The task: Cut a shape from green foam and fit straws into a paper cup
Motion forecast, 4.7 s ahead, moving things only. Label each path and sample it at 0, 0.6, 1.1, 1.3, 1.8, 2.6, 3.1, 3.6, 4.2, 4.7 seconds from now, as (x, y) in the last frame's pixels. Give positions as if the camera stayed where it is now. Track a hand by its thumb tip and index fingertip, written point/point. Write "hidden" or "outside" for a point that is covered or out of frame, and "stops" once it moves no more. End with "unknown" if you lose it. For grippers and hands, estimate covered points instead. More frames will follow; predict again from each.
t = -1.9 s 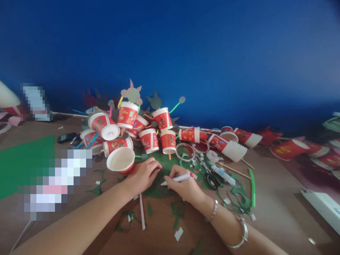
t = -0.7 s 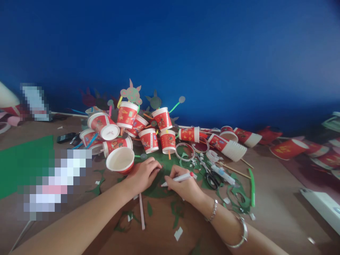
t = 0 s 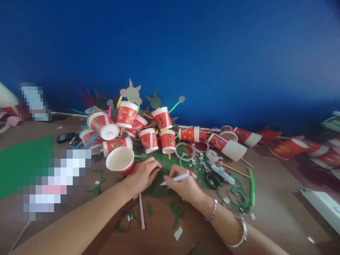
white marker with red end: (178, 178) (178, 178) (184, 172) (180, 175) (179, 175) (179, 175) (178, 176) (177, 177) (188, 171) (187, 172)
dark green foam piece: (158, 183) (159, 183) (161, 182) (159, 182) (160, 182) (159, 182) (159, 183) (159, 184) (165, 180) (165, 180)
right hand: (166, 177)/(173, 182) (165, 177)/(172, 182) (171, 167)/(177, 173) (167, 172)/(174, 178) (167, 172)/(172, 178) (165, 173)/(172, 178) (164, 174)/(171, 179) (163, 176)/(170, 179) (175, 166)/(178, 172) (174, 167)/(180, 172)

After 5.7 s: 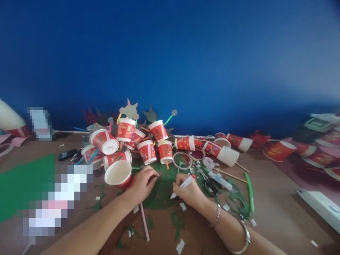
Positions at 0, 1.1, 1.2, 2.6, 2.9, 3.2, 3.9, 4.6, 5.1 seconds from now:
white marker with red end: (183, 186) (179, 191) (179, 191) (189, 174) (189, 174) (189, 174) (183, 182) (187, 186) (184, 193)
red marker cap: hidden (158, 175) (158, 175) (158, 173) (158, 174) (159, 173) (154, 174) (156, 174) (163, 184)
left hand: (155, 177)/(159, 178) (155, 177)/(159, 178) (155, 177)/(159, 178) (154, 174)/(160, 173) (155, 176)/(161, 174) (154, 177)/(162, 174) (146, 180)/(160, 171) (154, 176)/(160, 164) (160, 187)/(170, 173)
right hand: (174, 185)/(181, 189) (166, 190)/(173, 195) (166, 192)/(173, 196) (182, 166)/(189, 176) (183, 166)/(189, 176) (184, 165)/(188, 176) (174, 176)/(181, 185) (174, 179)/(175, 183) (170, 190)/(170, 188)

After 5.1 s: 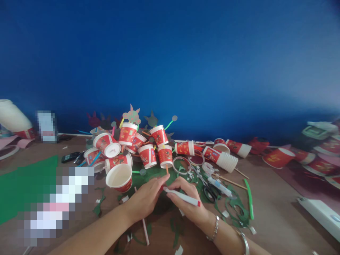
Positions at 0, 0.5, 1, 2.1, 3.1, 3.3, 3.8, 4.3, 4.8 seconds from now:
white marker with red end: (183, 197) (182, 207) (182, 223) (193, 170) stops
red marker cap: (163, 188) (158, 198) (159, 205) hidden hidden hidden hidden hidden hidden
black-handled scissors: (208, 189) (208, 189) (208, 189) hidden (210, 183) (217, 181) (182, 183) (173, 194) (177, 190)
dark green foam piece: hidden hidden hidden (168, 187) (167, 188) (166, 187) (160, 170) (152, 165) (164, 170)
left hand: (159, 191)/(169, 177) (157, 186)/(163, 178) (162, 185)/(169, 187) (156, 188)/(158, 176) (160, 179)/(162, 184) (163, 178)/(164, 180) (158, 165)/(157, 174) (151, 165)/(150, 174) (161, 171)/(158, 181)
right hand: (169, 194)/(170, 192) (173, 200)/(173, 209) (166, 211)/(165, 218) (194, 172)/(192, 169) (222, 185)/(210, 181) (226, 181)/(216, 177) (175, 180)/(179, 174) (167, 201)/(169, 193) (168, 193)/(172, 190)

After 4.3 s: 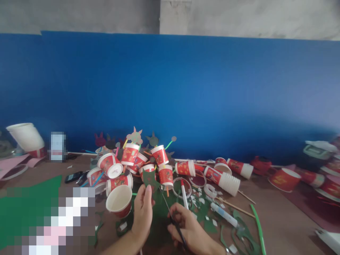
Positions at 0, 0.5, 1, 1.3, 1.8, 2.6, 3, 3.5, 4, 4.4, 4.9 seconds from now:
black-handled scissors: (173, 220) (176, 215) (176, 217) (175, 215) (176, 213) (187, 202) (196, 195) (182, 206) (177, 210) (177, 210) (187, 200)
dark green foam piece: (152, 186) (164, 193) (165, 194) (165, 193) (167, 194) (174, 196) (175, 203) (156, 188) (162, 194) (162, 195) (163, 199)
left hand: (150, 187)/(150, 197) (160, 193)/(158, 205) (161, 193)/(158, 205) (162, 193)/(159, 204) (165, 195)/(161, 207) (171, 200)/(170, 203) (169, 202)/(172, 201) (160, 189)/(161, 204) (162, 193)/(164, 207) (162, 193)/(165, 205) (165, 202)/(161, 212)
right hand: (166, 229)/(169, 220) (167, 219)/(172, 216) (166, 218)/(172, 220) (164, 217)/(172, 220) (165, 216)/(169, 215) (178, 202)/(180, 196) (185, 197)/(190, 194) (174, 206)/(174, 202) (168, 213)/(170, 212) (169, 211)/(171, 215) (178, 201)/(178, 204)

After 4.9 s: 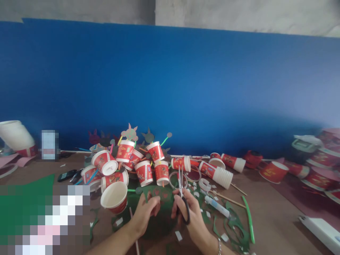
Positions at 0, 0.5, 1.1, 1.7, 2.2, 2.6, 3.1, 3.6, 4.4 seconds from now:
black-handled scissors: (182, 194) (176, 197) (177, 199) (170, 204) (171, 203) (171, 203) (171, 203) (176, 197) (168, 209)
dark green foam piece: (159, 194) (164, 190) (158, 184) (158, 190) (159, 188) (159, 189) (158, 187) (162, 189) (158, 185)
left hand: (160, 197)/(157, 206) (166, 195)/(163, 199) (157, 184)/(154, 193) (155, 190)/(153, 195) (156, 190)/(154, 195) (156, 190)/(154, 195) (156, 189)/(154, 194) (162, 192)/(159, 197) (156, 185)/(152, 194)
right hand: (173, 195)/(173, 198) (168, 201)/(170, 205) (168, 201)/(170, 202) (163, 211)/(165, 212) (163, 209)/(165, 212) (163, 209)/(165, 212) (163, 208)/(167, 213) (168, 200)/(169, 205) (160, 214)/(163, 219)

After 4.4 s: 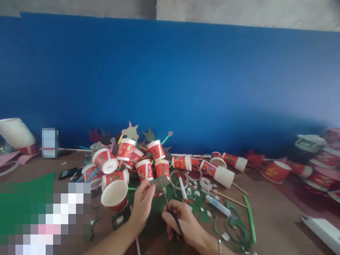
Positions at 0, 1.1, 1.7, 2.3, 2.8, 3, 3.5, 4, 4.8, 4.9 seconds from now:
black-handled scissors: (169, 208) (170, 205) (177, 196) (171, 207) (170, 205) stops
dark green foam piece: (159, 184) (160, 185) (167, 195) (163, 189) stops
left hand: (157, 184)/(153, 193) (159, 186)/(154, 193) (167, 196)/(162, 199) (163, 192)/(159, 197) (163, 194)/(159, 200) (164, 194)/(159, 201) (164, 193)/(158, 201) stops
right hand: (161, 213)/(164, 218) (160, 210)/(165, 216) (169, 198)/(171, 203) (162, 212)/(165, 210) (162, 211)/(165, 212) (162, 211)/(165, 212) (163, 208)/(166, 213) stops

